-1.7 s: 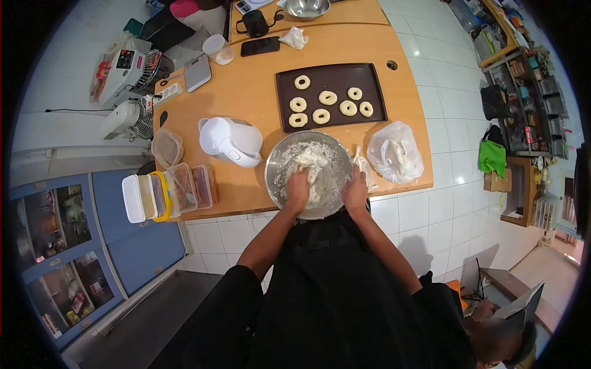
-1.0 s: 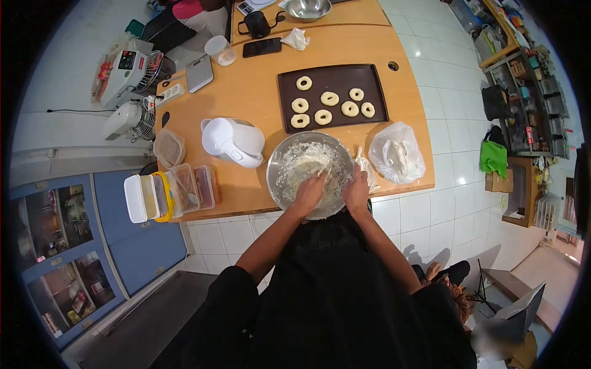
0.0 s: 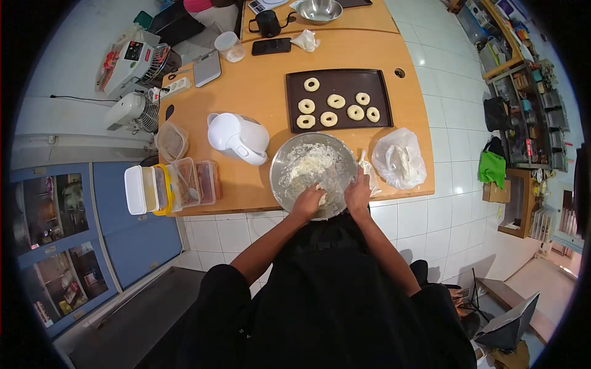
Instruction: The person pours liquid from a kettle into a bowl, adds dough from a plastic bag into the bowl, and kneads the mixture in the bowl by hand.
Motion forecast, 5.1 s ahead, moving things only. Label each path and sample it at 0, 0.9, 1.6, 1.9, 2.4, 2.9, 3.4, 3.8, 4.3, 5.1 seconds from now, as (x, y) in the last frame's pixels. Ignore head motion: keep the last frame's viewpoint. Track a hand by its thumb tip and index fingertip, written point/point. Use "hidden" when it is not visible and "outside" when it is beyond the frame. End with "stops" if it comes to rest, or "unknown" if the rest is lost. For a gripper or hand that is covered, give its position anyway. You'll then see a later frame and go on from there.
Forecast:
lump of floury dough: (319, 192) (314, 177) (317, 168) (318, 172) (313, 168) (310, 181) (313, 191) (313, 191) (316, 186) (308, 163)
left hand: (316, 199)/(324, 190) (312, 200)/(317, 183) (318, 183)/(317, 169) (331, 196)/(330, 175) (316, 177)/(323, 161) (313, 200)/(312, 191) (307, 200)/(310, 183) (307, 196)/(310, 185) (315, 193)/(321, 182) (308, 173)/(303, 147)

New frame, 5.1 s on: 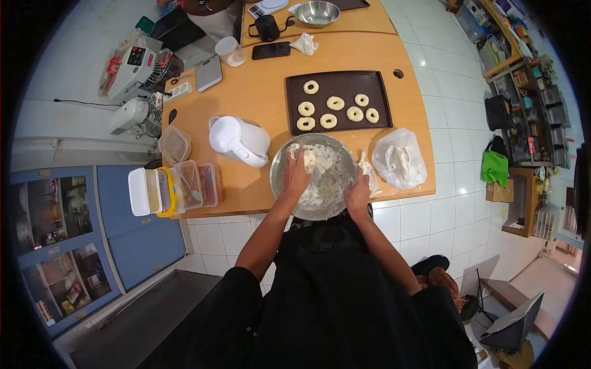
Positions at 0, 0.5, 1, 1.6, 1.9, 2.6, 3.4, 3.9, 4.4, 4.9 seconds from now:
lump of floury dough: (308, 164) (315, 167) (313, 186) (312, 195) (315, 198) (312, 168) (311, 177) (318, 202) (309, 196) (309, 172)
left hand: (308, 175)/(303, 148) (313, 178)/(315, 162) (309, 195)/(316, 176) (310, 203)/(312, 190) (315, 200)/(320, 195) (307, 176)/(311, 159) (302, 186)/(303, 166) (315, 209)/(323, 195) (308, 192)/(312, 188) (302, 176)/(303, 164)
right hand: (351, 185)/(359, 167) (349, 185)/(360, 167) (343, 191)/(340, 172) (349, 187)/(347, 164) (349, 187)/(347, 162) (354, 186)/(360, 162) (349, 190)/(355, 165) stops

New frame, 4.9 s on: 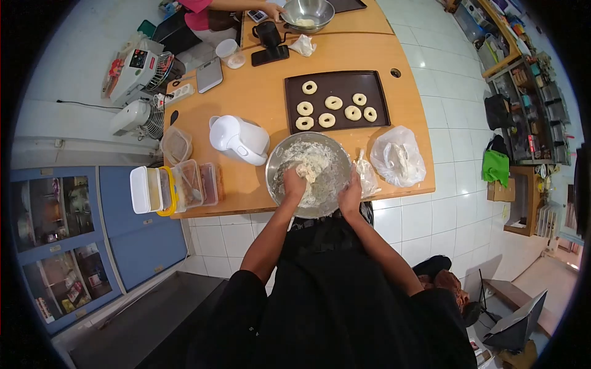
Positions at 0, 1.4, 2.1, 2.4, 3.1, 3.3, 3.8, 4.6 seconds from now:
lump of floury dough: (307, 171) (321, 175) (304, 190) (306, 182) (312, 205) (314, 196) (315, 166) (323, 180)
left hand: (301, 174)/(302, 163) (336, 188)/(328, 167) (301, 199)/(301, 184) (305, 191)/(306, 172) (308, 211)/(310, 197) (310, 200)/(314, 189) (310, 173)/(308, 156) (325, 189)/(326, 172)

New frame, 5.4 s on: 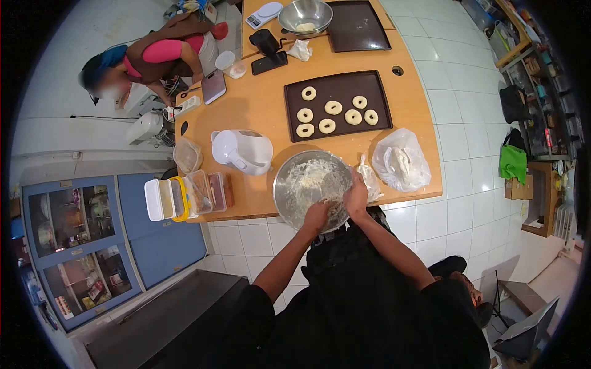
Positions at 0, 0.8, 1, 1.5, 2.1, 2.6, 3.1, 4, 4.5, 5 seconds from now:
lump of floury dough: (329, 206) (319, 189) (319, 187) (322, 188) (315, 172) (323, 184) (329, 192) (327, 208) (321, 199) (317, 179)
left hand: (326, 212)/(336, 201) (320, 195)/(323, 182) (313, 192)/(316, 174) (324, 200)/(330, 194) (313, 185)/(312, 163) (328, 205)/(337, 187) (330, 204)/(331, 182) (321, 215)/(330, 201) (317, 208)/(325, 197) (314, 181)/(314, 170)

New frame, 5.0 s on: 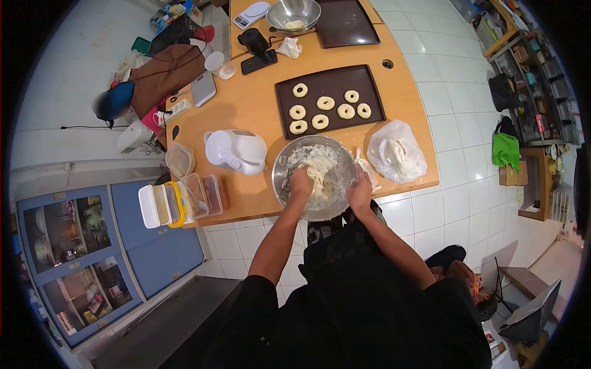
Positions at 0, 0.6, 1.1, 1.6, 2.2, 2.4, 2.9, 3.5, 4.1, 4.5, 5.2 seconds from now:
large steel mixing bowl: (315, 178) (311, 183) (309, 182) (310, 181) (310, 184) (310, 183) (307, 185) (307, 186) (306, 187) (306, 191) (311, 187)
lump of floury dough: (313, 175) (312, 182) (312, 192) (320, 199) (323, 192) (318, 174) (312, 174) (325, 188) (322, 192) (317, 206) (324, 207)
left hand: (310, 178)/(310, 167) (309, 189)/(311, 174) (306, 203)/(309, 183) (319, 208)/(319, 186) (322, 200)/(329, 187) (318, 181)/(320, 169) (311, 180)/(308, 162) (331, 198)/(330, 178) (330, 202)/(327, 181) (317, 217)/(320, 195) (325, 218)/(328, 199)
right hand: (357, 184)/(359, 164) (352, 186)/(353, 167) (350, 186)/(352, 167) (350, 184)/(352, 164) (350, 186)/(351, 166) (350, 188)/(352, 168) (348, 189)/(349, 169) (345, 190)/(349, 171) (347, 193)/(350, 173) (348, 195)/(349, 176) (352, 193)/(356, 175)

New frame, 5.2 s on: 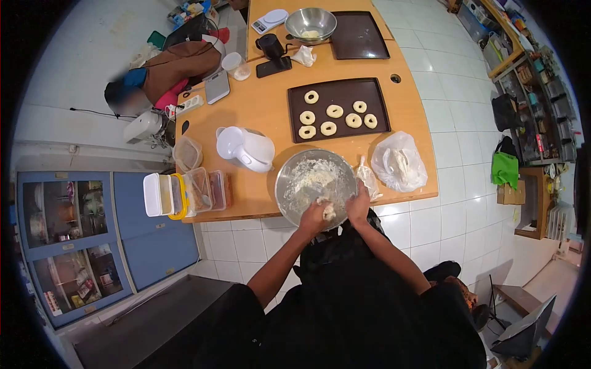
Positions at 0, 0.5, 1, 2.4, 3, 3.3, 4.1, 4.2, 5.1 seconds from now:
lump of floury dough: (327, 209) (321, 201) (329, 208) (331, 204) (328, 203) (324, 190) (323, 191) (328, 196) (322, 192)
left hand: (327, 220)/(331, 202) (324, 215)/(326, 196) (328, 221)/(332, 203) (326, 214)/(333, 202) (325, 218)/(330, 201) (323, 199)/(329, 189) (325, 203)/(324, 186) (328, 209)/(329, 189) (311, 197)/(308, 186)
right hand: (355, 197)/(360, 180) (356, 195)/(360, 178) (356, 193)/(358, 176) (357, 192)/(360, 174) (356, 193)/(360, 174) (357, 194)/(360, 175) (355, 196)/(359, 177) (355, 195)/(360, 178) (396, 172)/(407, 161)

